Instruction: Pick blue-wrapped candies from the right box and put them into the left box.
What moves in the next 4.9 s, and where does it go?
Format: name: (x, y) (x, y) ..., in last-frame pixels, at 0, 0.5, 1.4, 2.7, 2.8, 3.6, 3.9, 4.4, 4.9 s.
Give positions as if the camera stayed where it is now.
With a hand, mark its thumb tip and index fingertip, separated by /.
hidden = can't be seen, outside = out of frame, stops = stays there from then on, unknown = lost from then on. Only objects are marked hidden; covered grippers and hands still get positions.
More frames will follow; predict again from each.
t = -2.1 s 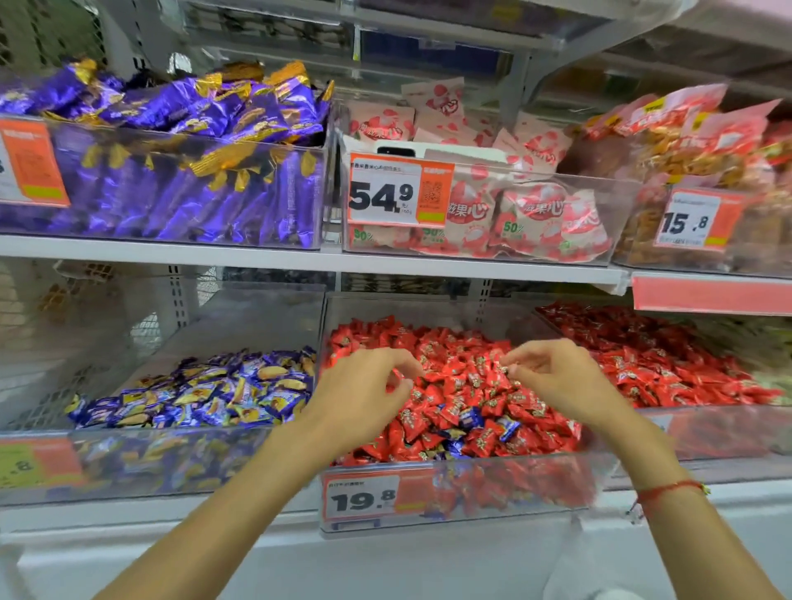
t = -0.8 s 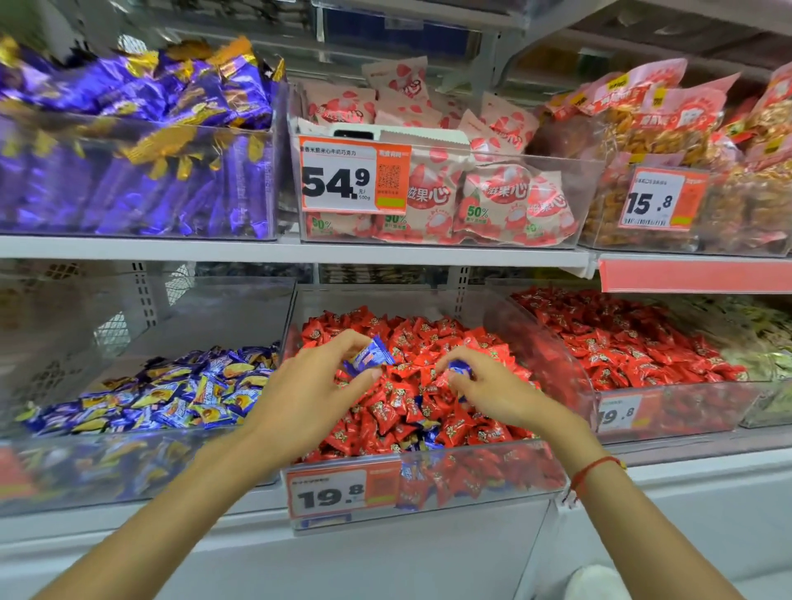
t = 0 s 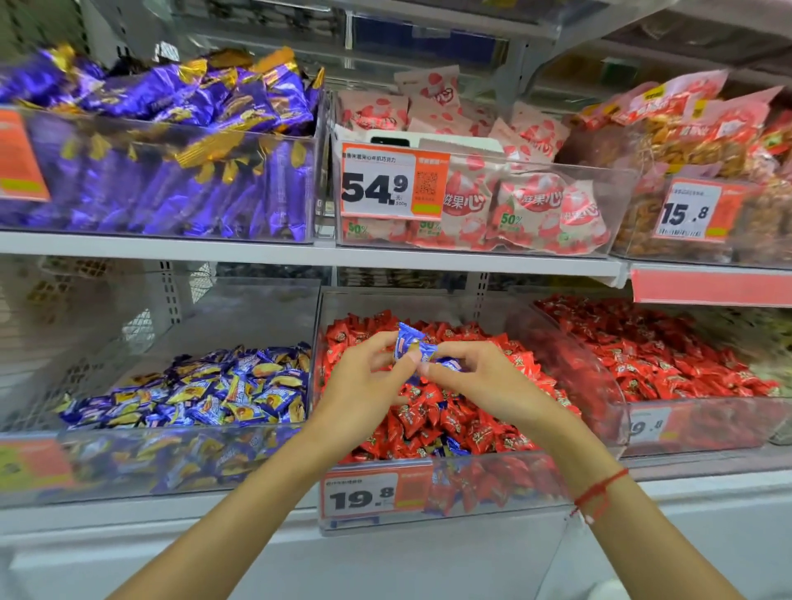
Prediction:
blue-wrapped candy: (410, 340) (225, 342) hidden hidden hidden hidden hidden hidden hidden
blue-wrapped candy: (445, 362) (332, 352) hidden hidden hidden hidden hidden hidden hidden
blue-wrapped candy: hidden hidden hidden (446, 398) (437, 389) (413, 334) (287, 333) hidden hidden
left hand: (419, 349)/(426, 334) (248, 345)/(247, 329) (418, 419)/(434, 403) (413, 376)/(418, 353) (421, 368)/(417, 346) (420, 333)/(422, 322) (297, 337)/(303, 311) (344, 392)/(353, 384) (428, 407)/(451, 397)
right hand: (413, 363)/(408, 376) (333, 355)/(310, 337) (459, 404)/(443, 401) (449, 396)/(459, 407) (441, 392)/(448, 399) (422, 355)/(419, 355) (419, 365)/(408, 354) (415, 417)/(401, 396) (468, 392)/(449, 380)

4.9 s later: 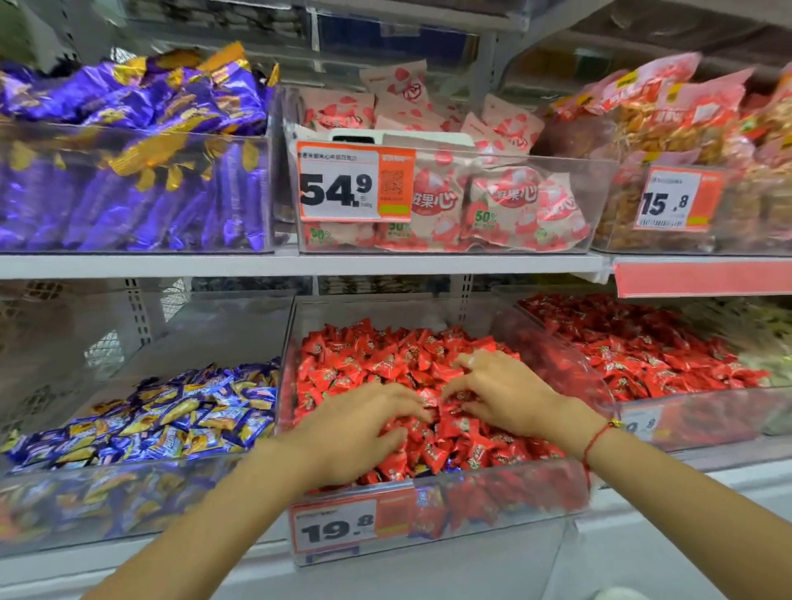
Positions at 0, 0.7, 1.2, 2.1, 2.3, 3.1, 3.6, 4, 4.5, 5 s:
blue-wrapped candy: hidden hidden (422, 369) (358, 399) (348, 379) (310, 349) hidden hidden hidden hidden
blue-wrapped candy: hidden hidden hidden (421, 456) (433, 405) hidden hidden hidden hidden hidden
left hand: (409, 422)/(433, 409) (398, 425)/(395, 412) (426, 371)/(420, 358) (358, 409)/(362, 389) (348, 392)/(355, 370) (321, 363)/(324, 328) (299, 398)/(303, 360) (320, 429)/(324, 407) (313, 436)/(322, 421) (312, 434)/(323, 424)
right hand: (453, 401)/(433, 389) (410, 453)/(388, 427) (411, 384)/(424, 397) (422, 481)/(422, 455) (425, 432)/(415, 404) (328, 355)/(326, 356) (410, 415)/(397, 402) (422, 506)/(392, 465) (436, 407)/(423, 393) (425, 501)/(387, 442)

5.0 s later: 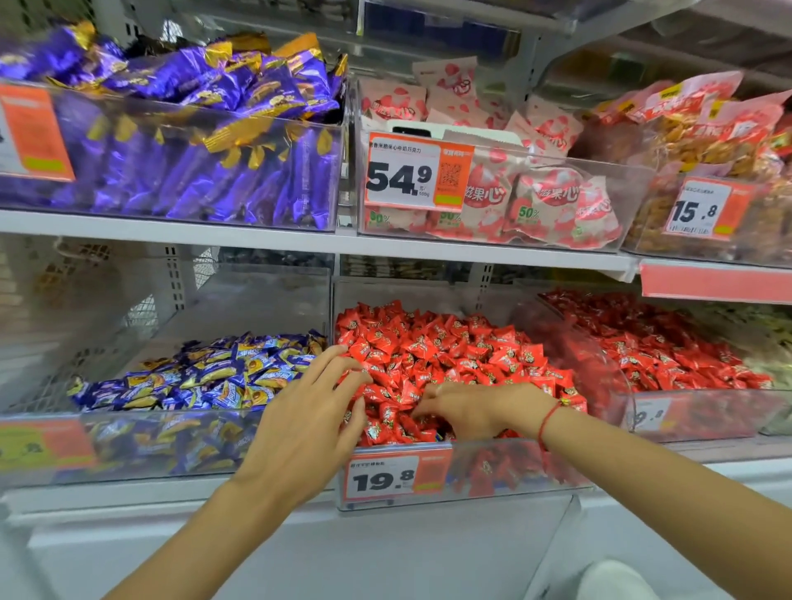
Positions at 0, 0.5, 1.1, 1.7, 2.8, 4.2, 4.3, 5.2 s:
blue-wrapped candy: hidden (424, 391) (453, 366) (389, 332) hidden hidden hidden hidden
left hand: (363, 397)/(368, 390) (380, 392)/(383, 375) (450, 375)/(448, 348) (388, 342)/(393, 330) (318, 347)/(308, 320) (379, 394)/(376, 393) (379, 392)/(376, 393) (384, 401)/(388, 399)
right hand: (449, 467)/(414, 414) (422, 401)/(450, 411) (442, 396)/(441, 378) (407, 434)/(402, 417) (440, 355)/(428, 346) (458, 414)/(441, 398) (445, 432)/(420, 406) (467, 358)/(448, 341)

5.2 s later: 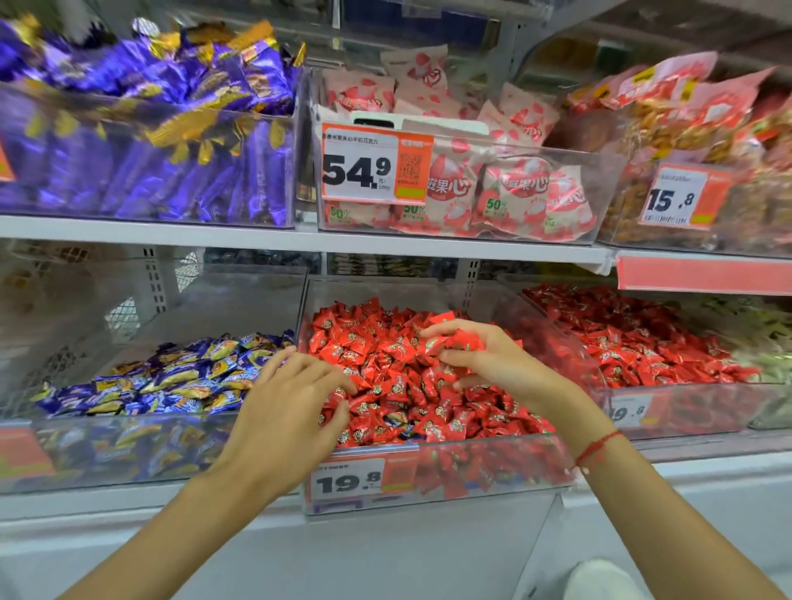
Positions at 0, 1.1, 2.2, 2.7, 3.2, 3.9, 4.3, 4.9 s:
blue-wrapped candy: hidden hidden hidden hidden hidden (339, 435) (350, 428) (391, 343)
left hand: (348, 402)/(355, 399) (376, 389)/(384, 342) (310, 399)/(313, 354) (317, 399)/(315, 343) (309, 404)/(310, 347) (309, 404)/(312, 346) (313, 390)/(316, 350) (338, 377)/(349, 365)
right hand: (438, 355)/(418, 339) (411, 411)/(376, 396) (351, 437)/(335, 417) (451, 389)/(419, 375) (357, 424)/(356, 417) (350, 436)/(327, 422) (353, 434)/(345, 421) (383, 352)/(385, 336)

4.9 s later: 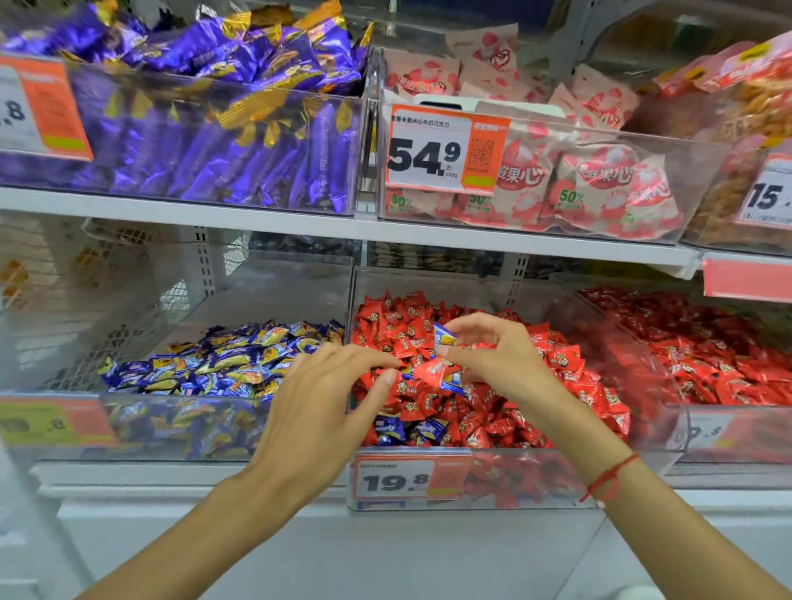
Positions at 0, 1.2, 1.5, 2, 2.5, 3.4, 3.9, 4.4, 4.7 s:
blue-wrapped candy: (445, 340) (496, 307) (416, 323) (299, 306) hidden hidden hidden hidden hidden
blue-wrapped candy: (429, 430) (429, 430) (429, 430) (429, 430) (432, 400) (443, 380) (422, 336) (353, 310) hidden
blue-wrapped candy: (389, 429) (389, 429) (389, 429) (389, 429) (389, 429) (406, 392) (379, 345) (244, 321) hidden
left hand: (397, 374)/(405, 361) (499, 321)/(480, 289) (426, 339)/(423, 303) (304, 318)/(302, 298) (327, 338)/(336, 303) (382, 369)/(387, 335) (377, 332)/(385, 306) (253, 323)/(258, 304) (239, 302)/(229, 267)
right hand: (436, 349)/(439, 333) (494, 308)/(495, 297) (424, 313)/(421, 308) (406, 407)/(394, 398) (432, 406)/(414, 394) (414, 391)/(405, 393) (385, 341)/(379, 357) (359, 309)/(340, 324) (320, 315)/(299, 295)

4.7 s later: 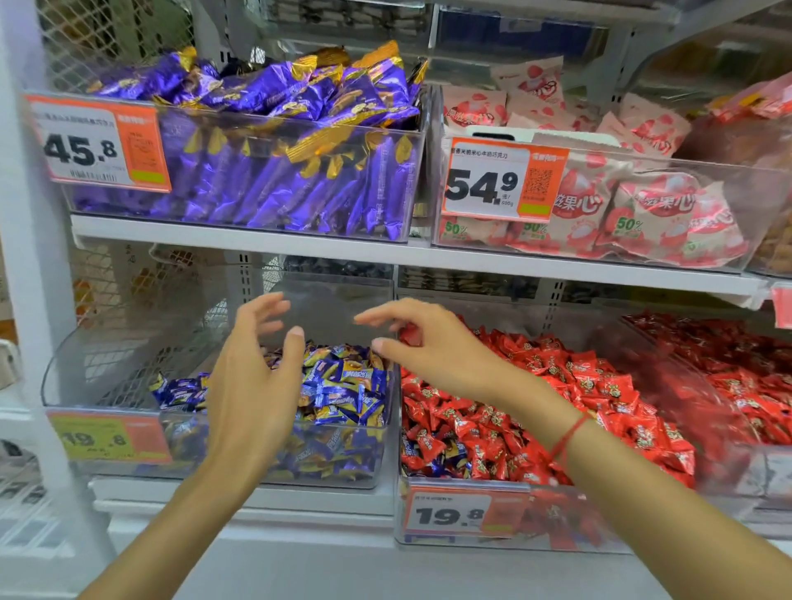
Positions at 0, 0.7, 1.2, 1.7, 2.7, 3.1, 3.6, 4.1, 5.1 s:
blue-wrapped candy: hidden (419, 471) (419, 471) (465, 399) (324, 320) (325, 352) hidden hidden hidden
blue-wrapped candy: hidden hidden hidden hidden hidden hidden hidden (455, 440) (447, 373)
left hand: (297, 326)/(290, 292) (411, 411)/(417, 370) (411, 414)/(417, 371) (412, 410)/(416, 370) (334, 336)/(320, 317) (332, 356)/(327, 337) (410, 384)/(415, 357) (405, 384)/(414, 366) (420, 361)/(420, 349)
right hand: (373, 340)/(352, 319) (409, 442)/(402, 428) (447, 483)/(399, 457) (450, 412)/(455, 419) (347, 330)/(345, 324) (464, 367)/(445, 369) (426, 446)/(403, 430) (483, 428)/(459, 422) (439, 386)/(436, 391)

